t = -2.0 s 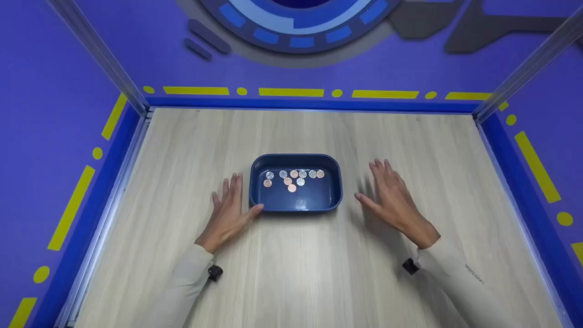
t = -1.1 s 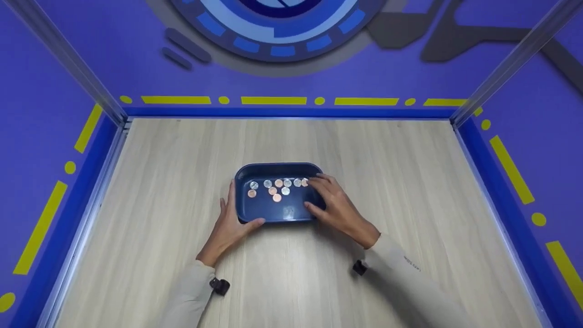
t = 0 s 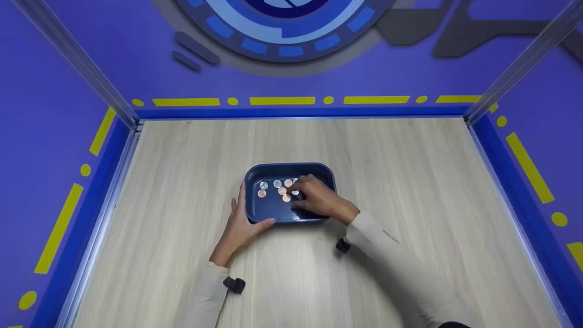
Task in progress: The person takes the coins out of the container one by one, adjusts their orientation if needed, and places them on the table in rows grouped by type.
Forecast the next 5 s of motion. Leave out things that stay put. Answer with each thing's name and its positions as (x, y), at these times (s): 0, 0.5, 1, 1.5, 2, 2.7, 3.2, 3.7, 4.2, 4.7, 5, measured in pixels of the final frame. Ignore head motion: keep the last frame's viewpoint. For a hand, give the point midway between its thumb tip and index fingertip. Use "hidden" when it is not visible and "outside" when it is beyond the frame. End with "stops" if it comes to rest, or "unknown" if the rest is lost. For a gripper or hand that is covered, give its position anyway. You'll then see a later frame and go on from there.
copper coin: (286, 198) (286, 198) (286, 198) (285, 197) (287, 197) (312, 189) (327, 186) (336, 184) (339, 187) (344, 189) (345, 189)
right hand: (293, 202) (290, 202) (290, 201) (289, 201) (292, 197) (318, 192) (332, 188) (341, 188) (343, 190) (349, 194) (349, 192)

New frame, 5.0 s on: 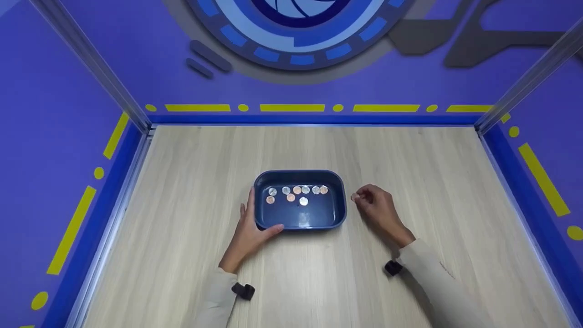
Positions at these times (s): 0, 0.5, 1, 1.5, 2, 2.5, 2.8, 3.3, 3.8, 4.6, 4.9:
right hand: (358, 200) (358, 199) (359, 198) (358, 195) (350, 193) (338, 195) (332, 197) (320, 199) (308, 200) stops

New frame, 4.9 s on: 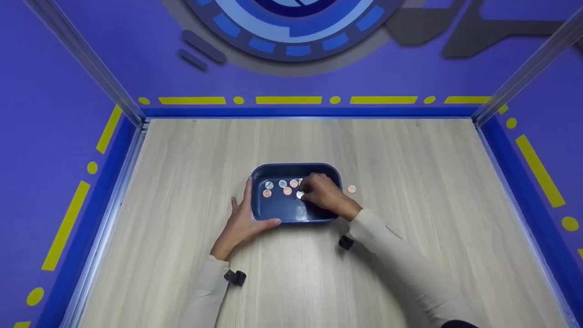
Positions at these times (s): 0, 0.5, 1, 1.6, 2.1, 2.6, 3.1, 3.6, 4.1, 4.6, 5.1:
silver coin: (300, 195) (301, 195) (301, 194) (317, 187) (337, 187) (349, 190) (351, 198) stops
right hand: (304, 197) (304, 197) (304, 196) (322, 190) (341, 190) (352, 194) (356, 202) (355, 201) (356, 202) (356, 201) (355, 197)

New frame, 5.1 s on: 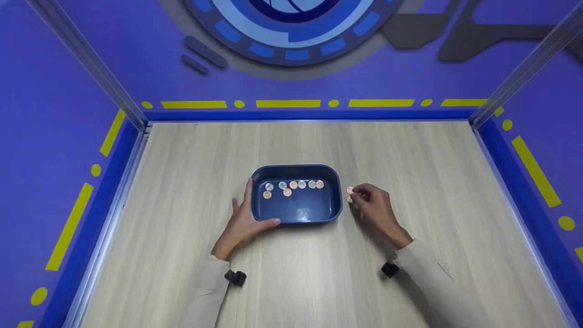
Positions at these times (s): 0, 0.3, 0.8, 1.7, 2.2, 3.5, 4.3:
silver coin: (302, 184) (302, 184) (302, 184) (302, 184) (302, 184) (303, 194) (312, 195)
right hand: (354, 198) (351, 192) (340, 190) (312, 188) (307, 190) (306, 197) (316, 197)

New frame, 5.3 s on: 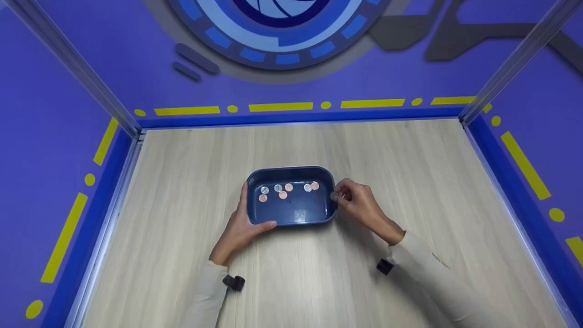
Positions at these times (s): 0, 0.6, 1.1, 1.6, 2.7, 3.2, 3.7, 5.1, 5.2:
silver coin: (333, 196) (346, 195) (353, 197) (355, 199) hidden hidden hidden (355, 199) (355, 199)
right hand: (338, 199) (349, 197) (357, 200) (359, 201) (347, 192) (331, 191) (316, 190) (292, 194) (293, 197)

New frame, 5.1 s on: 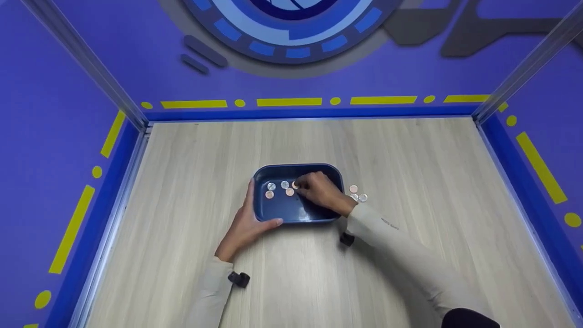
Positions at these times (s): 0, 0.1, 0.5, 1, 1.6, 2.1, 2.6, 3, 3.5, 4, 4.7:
copper coin: (295, 185) (296, 187) (297, 196) (299, 197) (309, 199) (328, 191) (342, 188) (353, 186) (359, 188) stops
right hand: (299, 191) (300, 194) (301, 200) (302, 200) (311, 201) (331, 194) (344, 191) (355, 188) (363, 190) stops

